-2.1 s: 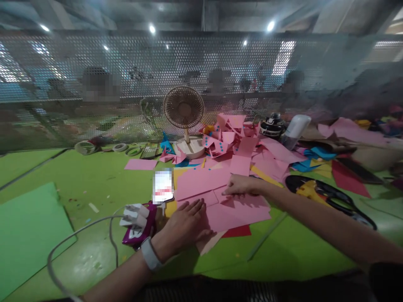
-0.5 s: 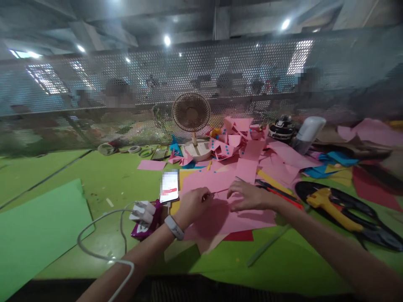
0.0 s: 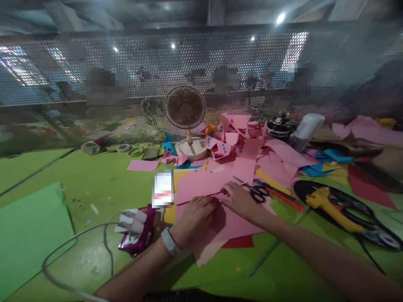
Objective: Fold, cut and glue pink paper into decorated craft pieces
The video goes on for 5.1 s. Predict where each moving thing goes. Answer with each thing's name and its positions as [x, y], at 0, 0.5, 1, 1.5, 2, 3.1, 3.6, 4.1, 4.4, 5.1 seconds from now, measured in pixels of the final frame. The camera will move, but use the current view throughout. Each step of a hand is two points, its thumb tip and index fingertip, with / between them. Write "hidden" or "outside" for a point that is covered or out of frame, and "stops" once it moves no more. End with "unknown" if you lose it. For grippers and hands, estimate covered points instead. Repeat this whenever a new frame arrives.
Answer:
folded pink paper piece: [213, 196] [213, 196] [211, 197] [213, 200] [214, 203] [214, 204] [212, 205] [213, 203] [213, 202] [214, 200]
left hand: [213, 212]/[220, 207] [213, 215]/[221, 205] [204, 198]/[205, 193] [210, 201]/[206, 205] [208, 204]/[214, 196] [210, 213]/[222, 203] unknown
right hand: [220, 200]/[223, 194] [221, 199]/[217, 196] [222, 200]/[217, 196] [222, 200]/[217, 196] [231, 193]/[233, 194] [226, 203]/[228, 198] [223, 197]/[223, 199] [222, 194]/[225, 198] stops

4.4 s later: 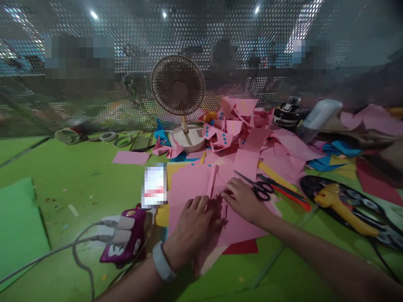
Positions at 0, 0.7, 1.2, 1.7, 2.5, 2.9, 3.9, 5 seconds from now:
left hand: [221, 219]/[218, 208] [228, 222]/[222, 200] [226, 221]/[218, 204] [225, 219]/[216, 206] [223, 216]/[217, 206] [224, 217]/[219, 204] [227, 199]/[211, 202] [216, 200]/[202, 207]
right hand: [223, 193]/[225, 196] [222, 191]/[224, 194] [223, 190]/[226, 193] [223, 190]/[226, 191] [222, 192]/[223, 187] stops

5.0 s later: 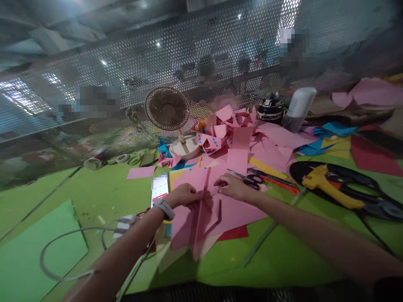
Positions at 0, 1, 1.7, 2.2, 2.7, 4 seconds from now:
left hand: [207, 196]/[197, 204] [208, 214]/[208, 216] [210, 218]/[209, 216] [203, 220]/[208, 214] [210, 212]/[213, 203] [210, 212]/[213, 200]
right hand: [219, 189]/[216, 185] [216, 199]/[219, 201] [222, 203]/[216, 203] [222, 209]/[221, 211] [222, 202]/[220, 204] [225, 207]/[220, 207]

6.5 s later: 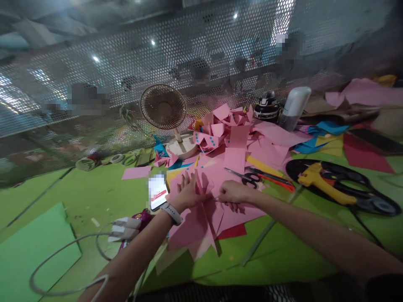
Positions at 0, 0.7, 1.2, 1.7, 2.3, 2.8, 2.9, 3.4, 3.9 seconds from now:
folded pink paper piece: [208, 203] [206, 204] [206, 205] [206, 205] [206, 205] [204, 199] [203, 197] [201, 190] [208, 173]
left hand: [212, 197]/[196, 171] [204, 199]/[199, 170] [203, 199]/[200, 171] [203, 201]/[199, 171] [203, 202]/[196, 172] [195, 185]/[191, 168] [190, 182]/[187, 167] [184, 180]/[178, 166] [209, 198]/[211, 190]
right hand: [216, 201]/[225, 206] [216, 201]/[225, 205] [216, 200]/[224, 206] [219, 201]/[224, 208] [220, 202]/[224, 206] [214, 185]/[217, 187] [210, 182]/[210, 181] [213, 176]/[215, 178] [215, 162]/[220, 165]

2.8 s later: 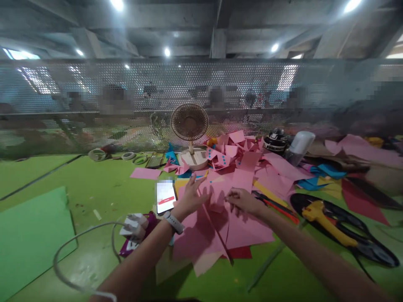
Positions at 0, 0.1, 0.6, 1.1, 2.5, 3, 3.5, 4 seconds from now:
folded pink paper piece: [214, 211] [214, 209] [212, 202] [225, 186] [211, 198] [210, 202] [215, 207] [216, 209]
left hand: [208, 196]/[206, 178] [204, 191]/[203, 177] [201, 187]/[199, 174] [224, 209]/[226, 202] [210, 192]/[211, 199] [211, 193]/[207, 207] [210, 201]/[214, 196] [218, 216]/[221, 200]
right hand: [226, 200]/[228, 202] [222, 196]/[221, 195] [225, 191]/[226, 194] [233, 177]/[236, 181] unknown

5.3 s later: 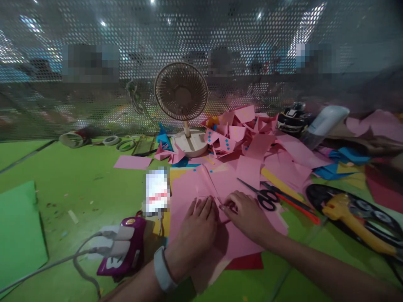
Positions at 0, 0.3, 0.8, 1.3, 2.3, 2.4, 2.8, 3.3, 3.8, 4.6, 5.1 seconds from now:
left hand: [214, 224]/[218, 206] [226, 231]/[220, 211] [216, 231]/[221, 211] [216, 231]/[221, 211] [216, 232]/[220, 213] [216, 232]/[220, 213] [216, 232]/[220, 213] [216, 231]/[220, 213] [215, 232]/[220, 213] [224, 234]/[226, 223] [225, 235]/[226, 228]

